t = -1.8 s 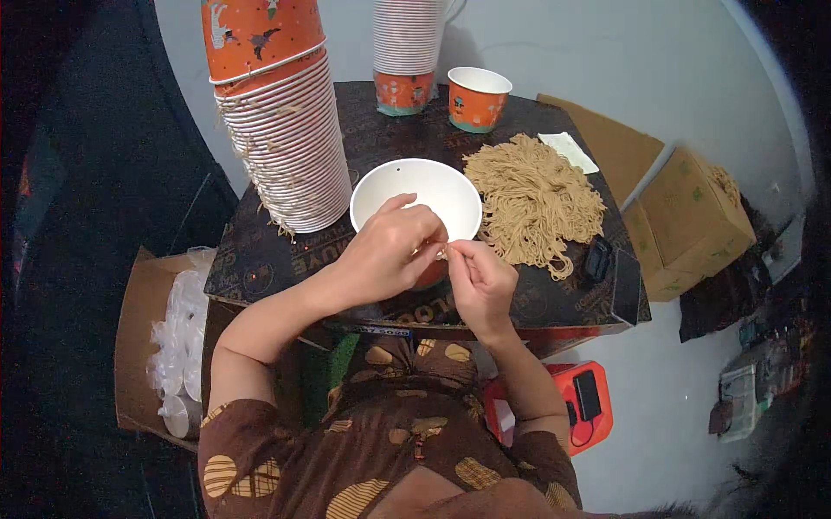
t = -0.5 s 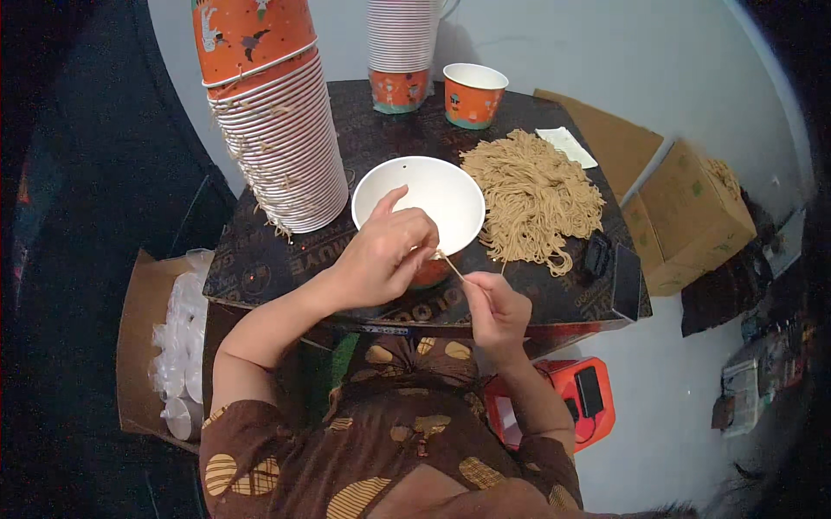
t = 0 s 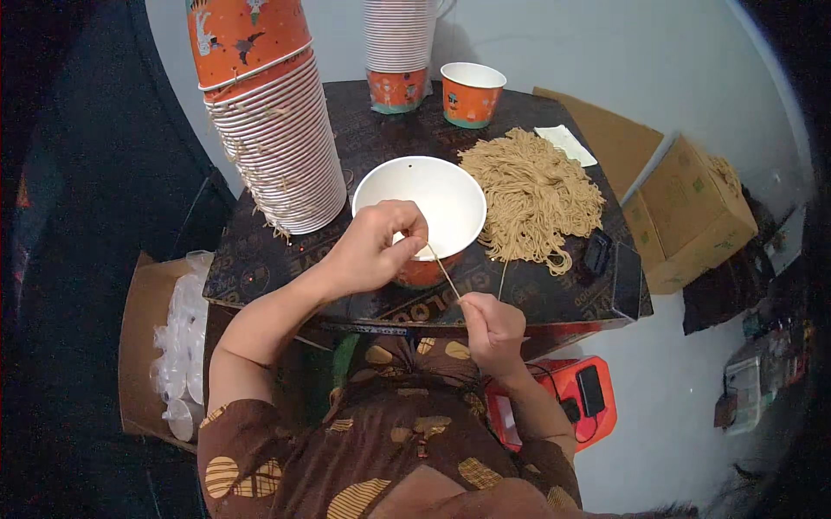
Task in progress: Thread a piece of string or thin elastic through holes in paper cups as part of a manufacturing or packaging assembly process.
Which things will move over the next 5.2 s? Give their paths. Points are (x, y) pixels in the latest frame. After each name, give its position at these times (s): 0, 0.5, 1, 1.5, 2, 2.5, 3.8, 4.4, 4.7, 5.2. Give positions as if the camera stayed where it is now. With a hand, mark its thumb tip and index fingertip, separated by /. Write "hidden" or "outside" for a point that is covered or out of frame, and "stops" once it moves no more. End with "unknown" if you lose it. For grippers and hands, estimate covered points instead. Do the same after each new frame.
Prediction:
orange paper cup with white interior: (421, 218) (418, 232) (419, 229) (433, 231) (433, 231) (433, 231) (408, 233) stops
piece of tan string: (453, 288) (505, 304) (488, 274) (475, 252) (466, 256) (460, 265) (439, 242) (452, 236) (452, 240) (458, 247)
left hand: (416, 243)/(417, 242) (331, 222)/(359, 215) (459, 280)/(470, 253) (436, 321)/(451, 297) (457, 349)/(458, 349) (422, 355)/(417, 357) (403, 250)/(410, 241) (430, 274)/(439, 267) (424, 261)/(423, 264) (435, 268)/(418, 270)
right hand: (468, 301)/(462, 299) (541, 339)/(538, 343) (510, 350)/(509, 343) (512, 316)/(494, 319) (509, 308)/(494, 317) (438, 355)/(433, 343) (453, 289)/(459, 288) (446, 282)/(453, 280) stops

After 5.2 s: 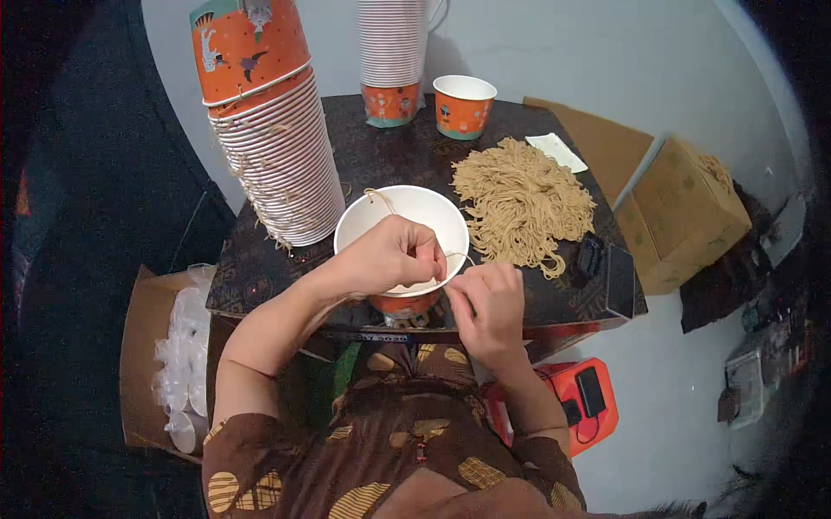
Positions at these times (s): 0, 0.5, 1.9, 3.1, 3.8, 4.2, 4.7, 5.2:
orange paper cup with white interior: (403, 247) (403, 245) (408, 241) (402, 240) (412, 235) (412, 237) (417, 239) (425, 244)
piece of tan string: (454, 254) (458, 257) (454, 248) (441, 254) (420, 236) (418, 237) (426, 237) (435, 238)
left hand: (433, 274)/(417, 277) (444, 280)/(442, 279) (449, 273)/(446, 264) (431, 271)/(428, 265) (420, 272)/(417, 270) (421, 274)/(418, 271) (424, 263)/(419, 264) (427, 263)/(421, 262)
right hand: (448, 292)/(451, 284) (463, 284)/(463, 276) (458, 275)/(460, 255) (456, 269)/(452, 253) (446, 273)/(448, 260) (438, 276)/(441, 270) (448, 291)/(452, 279) (447, 305)/(446, 295)

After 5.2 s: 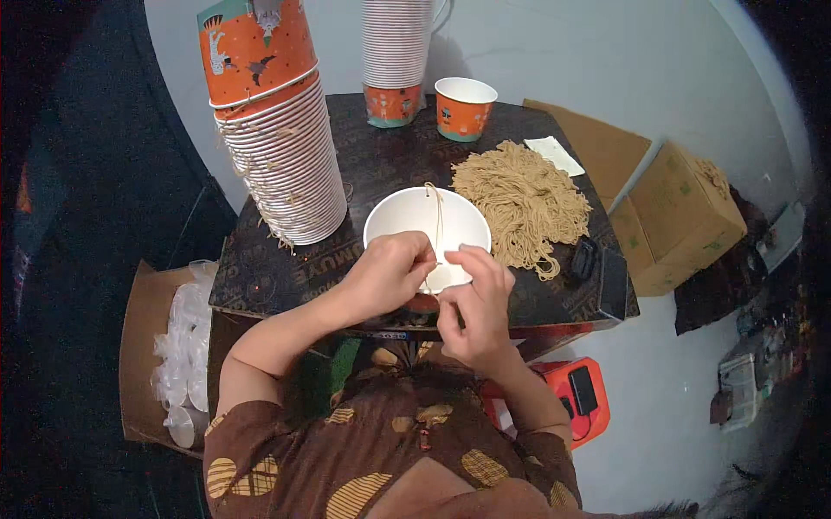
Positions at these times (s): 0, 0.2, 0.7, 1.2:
left hand: (428, 263)/(422, 262) (425, 274)/(423, 268) (415, 293)/(416, 287) (418, 284)/(421, 279)
right hand: (447, 304)/(447, 295) (445, 291)/(445, 283) (437, 284)/(439, 279) (432, 290)/(435, 284)

